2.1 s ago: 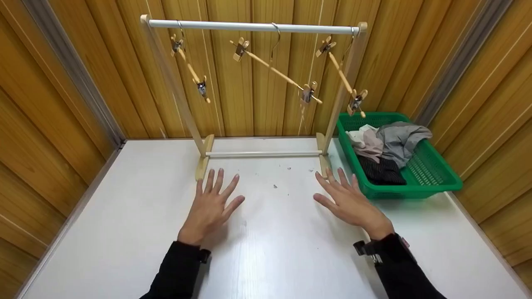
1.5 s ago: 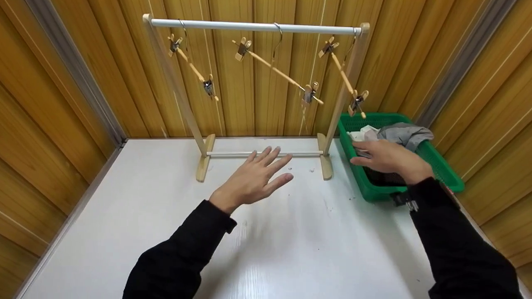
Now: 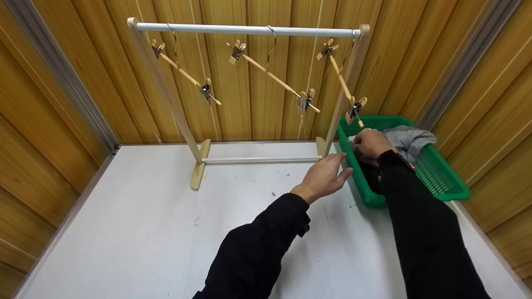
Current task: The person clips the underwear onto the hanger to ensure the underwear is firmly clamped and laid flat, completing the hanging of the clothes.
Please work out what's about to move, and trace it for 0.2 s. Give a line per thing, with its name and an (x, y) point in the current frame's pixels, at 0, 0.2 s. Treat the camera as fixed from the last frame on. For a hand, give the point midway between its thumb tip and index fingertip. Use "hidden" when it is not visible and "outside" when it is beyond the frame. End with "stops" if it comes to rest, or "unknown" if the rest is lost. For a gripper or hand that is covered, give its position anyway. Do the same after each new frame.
pink underwear with white waistband: (356, 145) (366, 149)
right hand: (360, 150) (363, 137)

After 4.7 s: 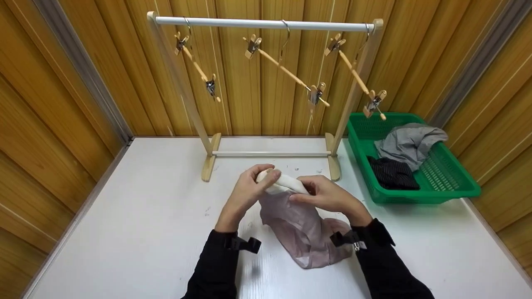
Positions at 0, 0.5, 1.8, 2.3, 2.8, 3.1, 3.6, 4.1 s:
pink underwear with white waistband: (298, 224) (293, 219) (275, 217) (280, 211) (287, 210) (288, 208) (287, 201) (288, 210)
left hand: (281, 174) (274, 170) (254, 160) (239, 161) (238, 171) (232, 169) (222, 168) (217, 172)
right hand: (295, 200) (302, 195) (309, 215) (335, 194) (346, 177) (352, 163) (362, 167) (371, 169)

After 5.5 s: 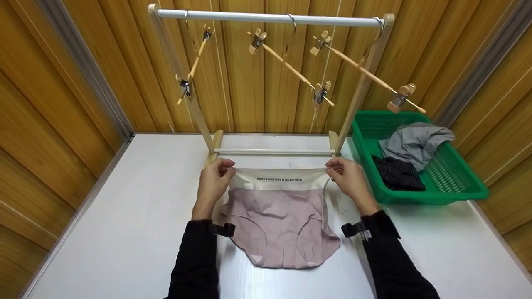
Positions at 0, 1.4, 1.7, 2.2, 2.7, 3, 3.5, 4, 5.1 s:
left hand: (238, 171) (263, 174) (264, 186) (256, 194) (264, 192) (272, 202) (273, 209) (272, 210) (159, 99)
right hand: (331, 171) (314, 182) (310, 194) (314, 197) (310, 199) (304, 203) (307, 209) (307, 210) (247, 124)

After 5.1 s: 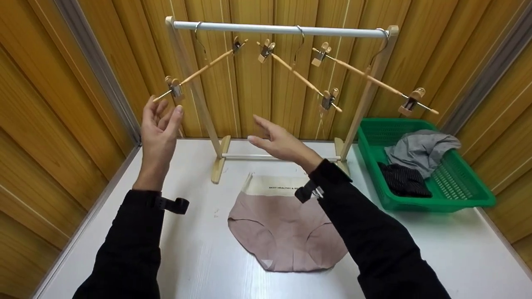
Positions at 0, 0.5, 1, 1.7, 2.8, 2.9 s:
wooden clip hanger: (209, 65) (209, 66) (211, 68) (210, 59) (221, 106) (224, 112)
left hand: (173, 104) (169, 92) (177, 94) (175, 93) (169, 140) (171, 144)
right hand: (256, 129) (225, 105) (219, 98) (208, 79) (274, 82) (280, 88)

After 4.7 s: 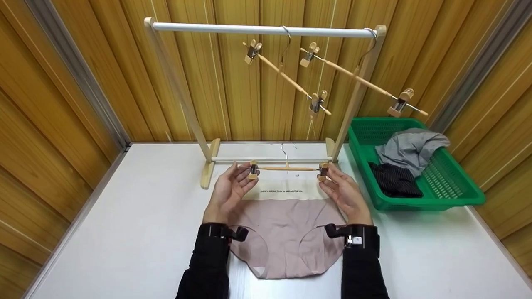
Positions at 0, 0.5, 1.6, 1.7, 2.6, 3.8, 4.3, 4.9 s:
left hand: (248, 166) (244, 167) (247, 174) (247, 175) (252, 175) (258, 169) (255, 179) (242, 190)
right hand: (333, 170) (328, 173) (327, 177) (327, 178) (328, 178) (316, 171) (277, 174) (259, 171)

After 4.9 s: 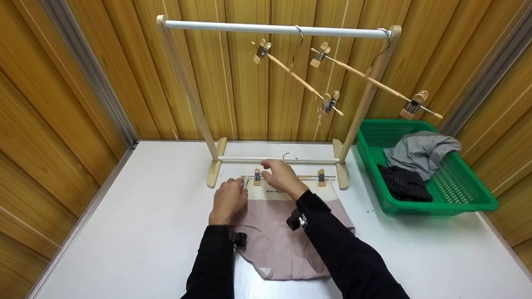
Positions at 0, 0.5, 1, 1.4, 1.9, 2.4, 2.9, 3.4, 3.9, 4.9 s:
left hand: (248, 190) (247, 193) (251, 192) (251, 191) (253, 190) (257, 188) (260, 182) (258, 179) (259, 177) (253, 179)
right hand: (266, 171) (261, 181) (262, 183) (260, 183) (260, 183) (261, 173) (261, 170) (264, 166) (264, 167) (258, 171)

